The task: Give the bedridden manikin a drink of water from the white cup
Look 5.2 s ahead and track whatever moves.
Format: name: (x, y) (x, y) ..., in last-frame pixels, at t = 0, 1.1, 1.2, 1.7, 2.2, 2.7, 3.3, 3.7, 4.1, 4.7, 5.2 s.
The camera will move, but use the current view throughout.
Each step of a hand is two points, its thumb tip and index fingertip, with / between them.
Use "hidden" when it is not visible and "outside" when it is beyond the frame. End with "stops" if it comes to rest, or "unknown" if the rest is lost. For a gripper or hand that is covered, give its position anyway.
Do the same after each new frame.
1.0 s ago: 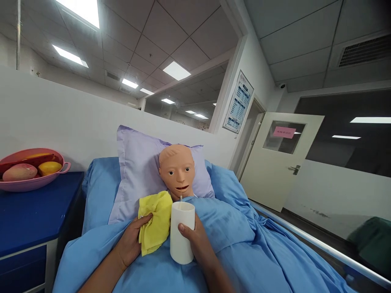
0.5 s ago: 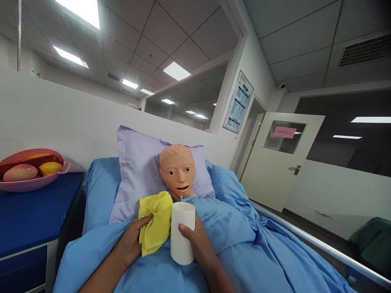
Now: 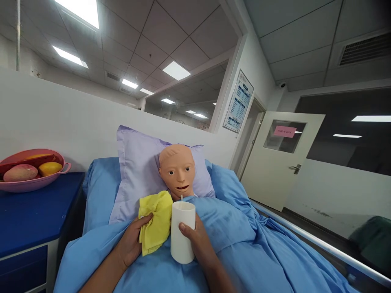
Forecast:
white cup with straw: (183, 232) (186, 228) (184, 231) (183, 232) (184, 231) (195, 223) (202, 221) stops
yellow cloth: (156, 221) (157, 220) (156, 220) (156, 221) (156, 220) (156, 220) (151, 191) (186, 184) (184, 199) stops
left hand: (155, 215)/(160, 210) (155, 215)/(160, 210) (155, 214)/(161, 210) (155, 214)/(161, 210) (155, 215)/(161, 210) (155, 216)/(160, 210) (155, 192)/(151, 185) (193, 196)/(198, 192) (188, 208)/(194, 202) (186, 210)/(192, 205) (191, 206)/(195, 201)
right hand: (180, 222)/(177, 211) (185, 214)/(184, 209) (181, 218)/(181, 209) (179, 222)/(178, 210) (181, 218)/(181, 210) (194, 212)/(196, 205) (201, 211)/(205, 208) (206, 208)/(207, 205) stops

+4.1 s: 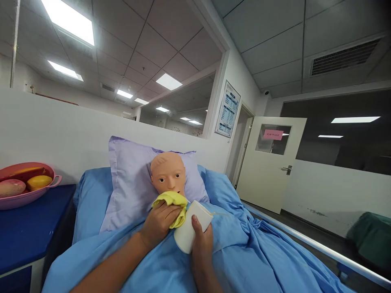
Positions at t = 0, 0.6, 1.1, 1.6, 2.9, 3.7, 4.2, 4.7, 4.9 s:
white cup with straw: (192, 226) (191, 226) (191, 227) (190, 228) (188, 227) (188, 228) (124, 222) (59, 217) (33, 214)
yellow cloth: (173, 205) (172, 206) (173, 204) (175, 198) (180, 195) (174, 204) (90, 193) outside outside
left hand: (176, 214)/(183, 207) (176, 217)/(182, 211) (180, 212)/(185, 207) (185, 202)/(186, 202) (180, 204)/(185, 201) (176, 214)/(179, 214) (90, 184)/(98, 184) outside outside

